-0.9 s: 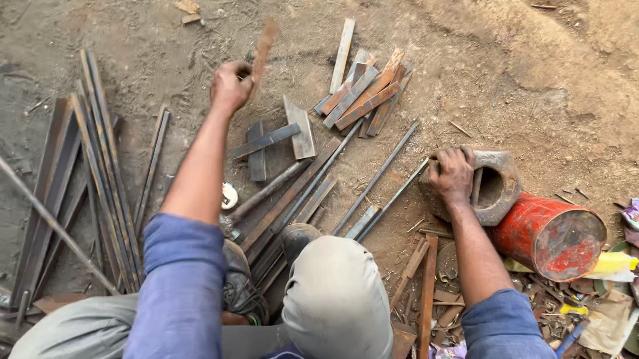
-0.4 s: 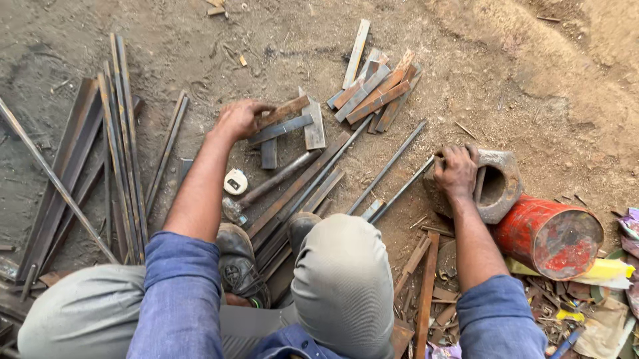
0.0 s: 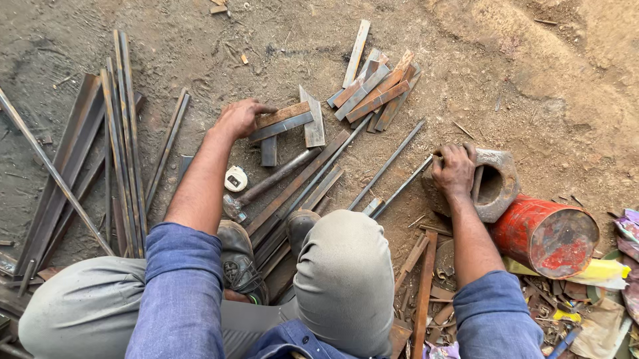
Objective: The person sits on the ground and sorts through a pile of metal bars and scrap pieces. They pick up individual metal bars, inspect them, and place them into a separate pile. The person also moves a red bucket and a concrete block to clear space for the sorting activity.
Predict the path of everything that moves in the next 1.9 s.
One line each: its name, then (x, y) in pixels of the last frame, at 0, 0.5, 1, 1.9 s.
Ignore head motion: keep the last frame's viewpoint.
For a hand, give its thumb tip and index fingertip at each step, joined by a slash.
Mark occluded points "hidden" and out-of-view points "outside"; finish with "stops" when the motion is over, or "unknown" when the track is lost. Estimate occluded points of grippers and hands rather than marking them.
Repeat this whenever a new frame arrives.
blue-gray flat metal bar: (281, 127) (281, 127) (281, 127) (267, 129)
left hand: (247, 119)/(276, 113) (247, 112)/(276, 113) (254, 118)/(247, 98) (272, 139)/(264, 115)
right hand: (437, 155)/(435, 153) (438, 153)/(438, 151) (443, 145)/(445, 146) (280, 115)/(278, 113)

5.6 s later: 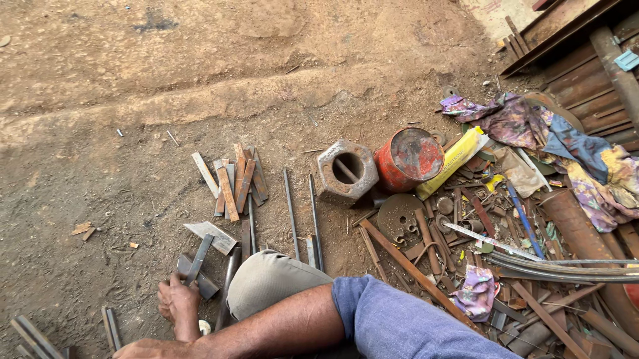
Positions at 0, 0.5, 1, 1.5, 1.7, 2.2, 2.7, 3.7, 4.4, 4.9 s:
blue-gray flat metal bar: (200, 258) (194, 259) (168, 240) (168, 240) (194, 222) (225, 182) (240, 184) (220, 208) (225, 209) (232, 212)
bunch of short flat metal bars: (236, 182) (236, 182) (236, 182) (236, 182) (236, 182) (229, 180) (233, 181) (222, 193) (231, 199) (242, 200)
left hand: (197, 284)/(184, 276) (195, 274)/(187, 268) (173, 263)/(167, 264) (181, 260)/(178, 261) (199, 249)/(196, 248) (258, 198)/(213, 186) (266, 199)/(223, 177) (231, 213)/(208, 202) (242, 216)/(212, 209) (240, 226)/(218, 214)
right hand: outside outside/(91, 355) (222, 238)/(220, 236) (243, 218)/(246, 208) (294, 188)/(307, 174) (318, 204)/(332, 175) (310, 209)/(324, 179) (290, 226)/(304, 193) (294, 233)/(305, 198) (288, 240)/(299, 211)

